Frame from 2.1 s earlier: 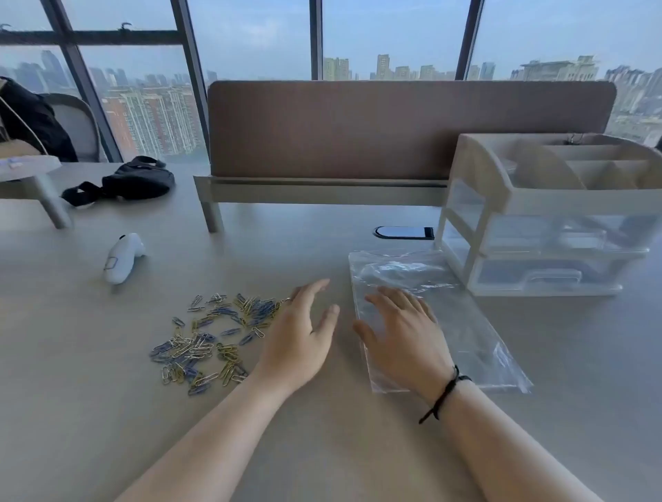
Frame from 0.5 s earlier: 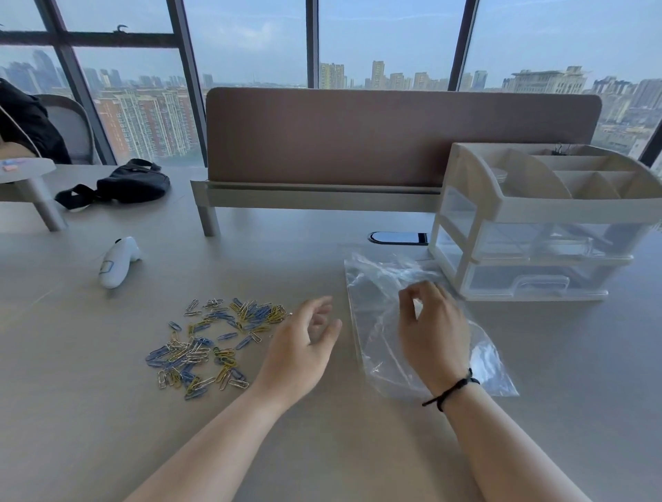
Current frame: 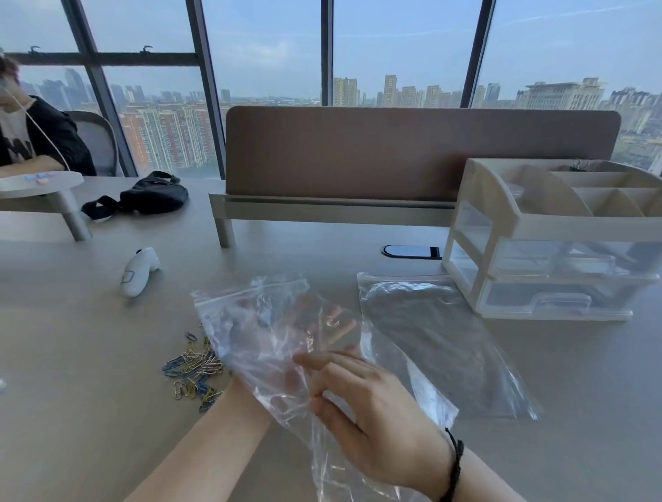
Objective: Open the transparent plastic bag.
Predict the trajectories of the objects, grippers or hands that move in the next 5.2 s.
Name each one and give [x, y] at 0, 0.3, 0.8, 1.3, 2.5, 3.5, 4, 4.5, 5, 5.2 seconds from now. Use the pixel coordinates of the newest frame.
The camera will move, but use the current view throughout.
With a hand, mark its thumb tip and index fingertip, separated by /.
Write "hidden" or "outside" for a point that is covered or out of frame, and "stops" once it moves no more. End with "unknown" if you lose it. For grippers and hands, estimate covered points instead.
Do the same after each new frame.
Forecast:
transparent zip plastic bag: [321, 378] [312, 384] outside hidden outside outside outside outside outside outside
right hand: [316, 392]/[320, 397] [333, 402]/[338, 407] outside/[191, 407] outside outside outside outside outside outside outside

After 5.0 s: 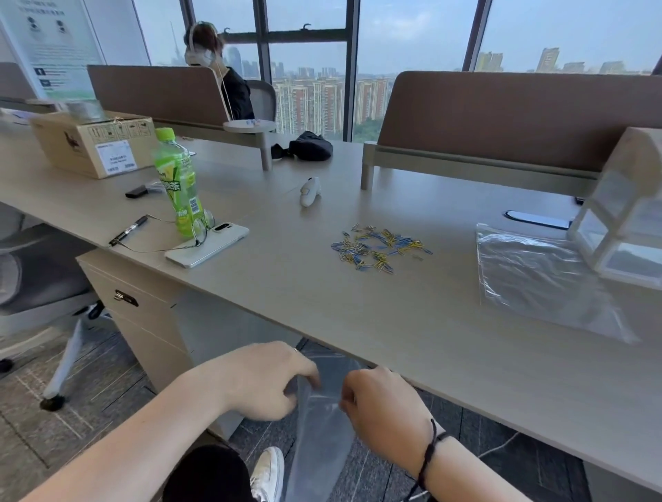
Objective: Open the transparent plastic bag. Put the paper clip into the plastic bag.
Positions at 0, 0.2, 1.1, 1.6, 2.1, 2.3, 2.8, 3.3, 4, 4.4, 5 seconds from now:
transparent zip plastic bag: [324, 430] [339, 437] [328, 399] [331, 396] [334, 406] [333, 412] [324, 421] [326, 417] [327, 423] [330, 415] [335, 383]
pile of colored paper clips: [376, 247] [376, 247] [376, 247] [365, 254] [351, 315] [354, 316] [343, 326] [343, 332] [382, 241] stops
left hand: [296, 393]/[324, 385] [319, 400]/[323, 391] [324, 375]/[332, 375] [323, 371]/[331, 370] [325, 385]/[333, 380] [323, 389]/[330, 385] [318, 389]/[326, 387] [321, 386]/[330, 383] [323, 382]/[333, 380] [323, 380]/[333, 379] [331, 366]/[339, 365]
right hand: [351, 396]/[352, 403] [362, 386]/[354, 394] [368, 271]/[386, 251] [340, 273]/[338, 266] [345, 288]/[337, 305] [361, 263]/[343, 281] [331, 265]/[310, 303] [326, 266]/[302, 308] [331, 265]/[294, 304] [366, 253]/[334, 285] [389, 241]/[409, 233]

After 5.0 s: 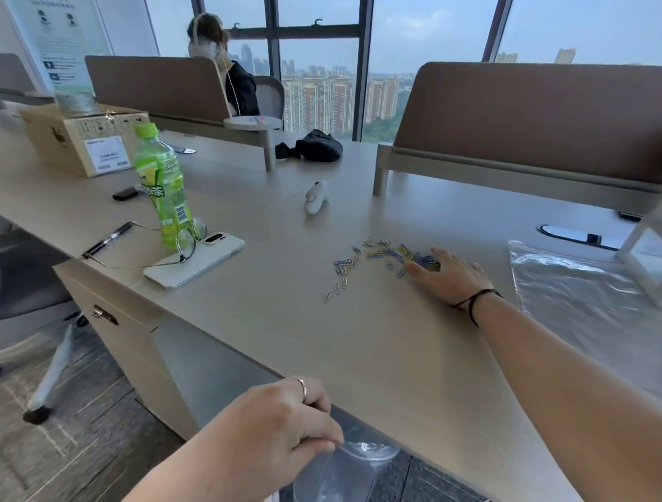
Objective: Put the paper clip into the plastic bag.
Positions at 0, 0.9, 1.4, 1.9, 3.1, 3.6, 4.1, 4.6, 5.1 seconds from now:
transparent zip plastic bag: [341, 471] outside outside outside outside outside outside outside outside
pile of colored paper clips: [398, 259] [358, 348] [342, 374] [348, 382] [355, 403] [349, 412] [374, 271] stops
left hand: [336, 446]/[346, 440] [328, 460]/[340, 454] [312, 468]/[323, 463] [311, 470]/[323, 466] [319, 471]/[331, 468] [328, 474]/[338, 469] [313, 463]/[325, 460] [305, 457]/[317, 454] [318, 460]/[331, 453]
right hand: [408, 262]/[430, 251] [355, 335]/[339, 346] [327, 320]/[308, 351] [343, 301]/[319, 333] [368, 297]/[328, 334] [349, 318]/[303, 354] [325, 302]/[312, 303] [310, 404]/[289, 372] [362, 352]/[333, 347]

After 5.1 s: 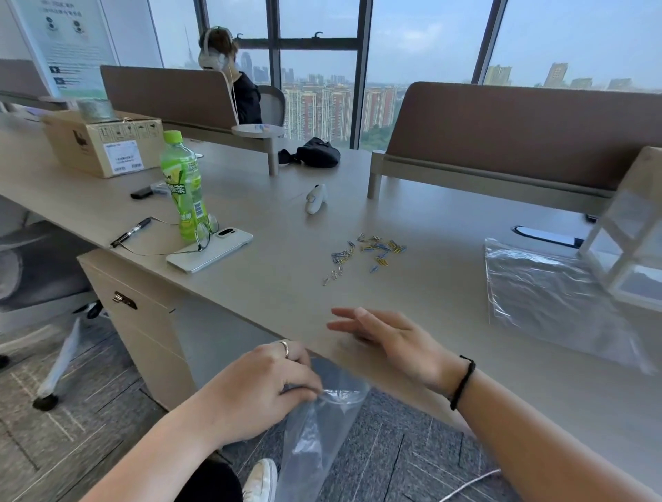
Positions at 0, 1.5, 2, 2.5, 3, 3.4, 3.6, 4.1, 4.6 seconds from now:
transparent zip plastic bag: [318, 432] [333, 388] [329, 415] [338, 438] [330, 443] [349, 452] [355, 449] [349, 452] [347, 448]
pile of colored paper clips: [367, 254] hidden [344, 317] [359, 326] [365, 331] [364, 332] [365, 334] [360, 334] [356, 331]
left hand: [319, 395]/[329, 391] [324, 386]/[331, 386] [328, 396]/[336, 393] [336, 410]/[340, 409] [333, 411]/[338, 410] [355, 418]/[362, 417] [359, 416]/[366, 412] [359, 412]/[364, 407] [353, 408]/[358, 404]
right hand: [354, 314]/[331, 315] [313, 266]/[306, 267] [328, 321]/[312, 310] [359, 299]/[348, 291] [401, 296]/[381, 314] [411, 301]/[389, 324] [404, 306]/[380, 334] [408, 306]/[379, 330] [370, 365]/[366, 329]

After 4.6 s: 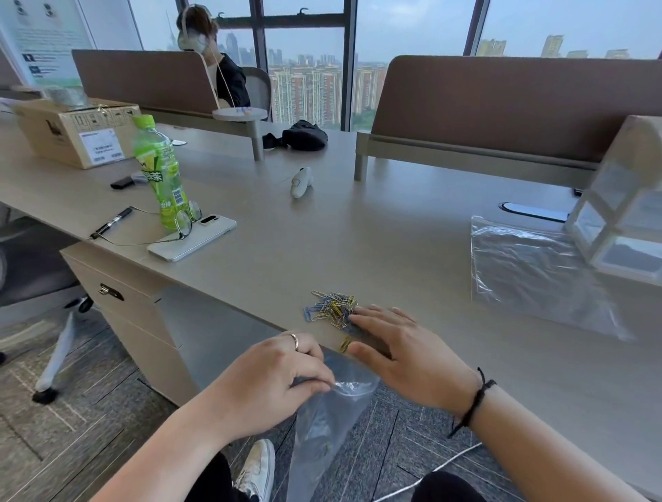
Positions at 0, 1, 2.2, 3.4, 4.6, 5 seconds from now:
transparent zip plastic bag: [327, 424] [319, 419] [307, 425] [305, 422] [300, 414] [289, 426]
pile of colored paper clips: [333, 311] [331, 309] [324, 317] [316, 312] hidden hidden
left hand: [332, 385]/[338, 382] [324, 378]/[330, 374] [322, 377]/[327, 372] [313, 376]/[319, 370] [307, 371]/[311, 371] [297, 373]/[300, 369]
right hand: [350, 344]/[347, 309] [334, 322]/[337, 285] [337, 409]/[324, 344] [345, 341]/[333, 307] [326, 280]/[304, 283] [288, 346]/[292, 371]

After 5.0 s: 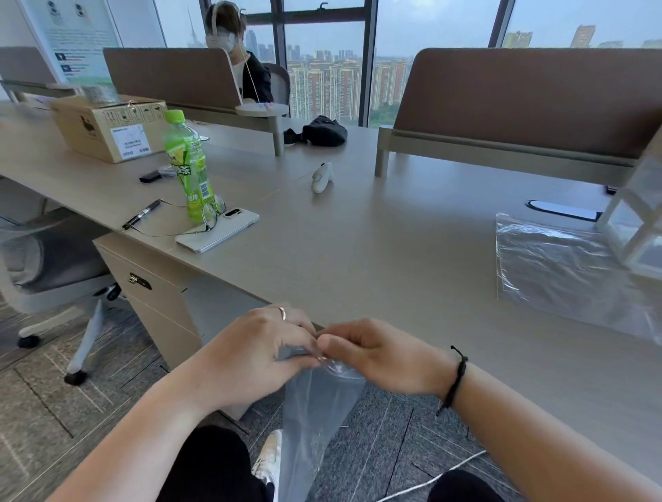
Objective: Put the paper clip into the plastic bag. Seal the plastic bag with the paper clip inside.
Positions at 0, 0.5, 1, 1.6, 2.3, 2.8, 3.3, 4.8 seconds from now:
transparent zip plastic bag: [316, 414] [275, 396] [377, 341] [435, 306] [412, 284] [424, 269] [423, 272] [419, 287]
pile of colored paper clips: hidden [275, 474] [402, 435] [421, 379] [430, 352] [430, 337] stops
left hand: [324, 363]/[326, 359] [289, 298]/[274, 305] [319, 246]/[285, 242] [406, 161]/[393, 162] [393, 197]/[385, 190] [427, 268]/[423, 238] [414, 274]/[417, 247] [425, 242]/[417, 222]
right hand: [315, 336]/[317, 361] [361, 367]/[375, 357] [481, 276]/[505, 280] [549, 196]/[552, 209] [475, 206]/[479, 207] [415, 273]/[409, 254] [416, 280]/[417, 251] [430, 240]/[436, 227]

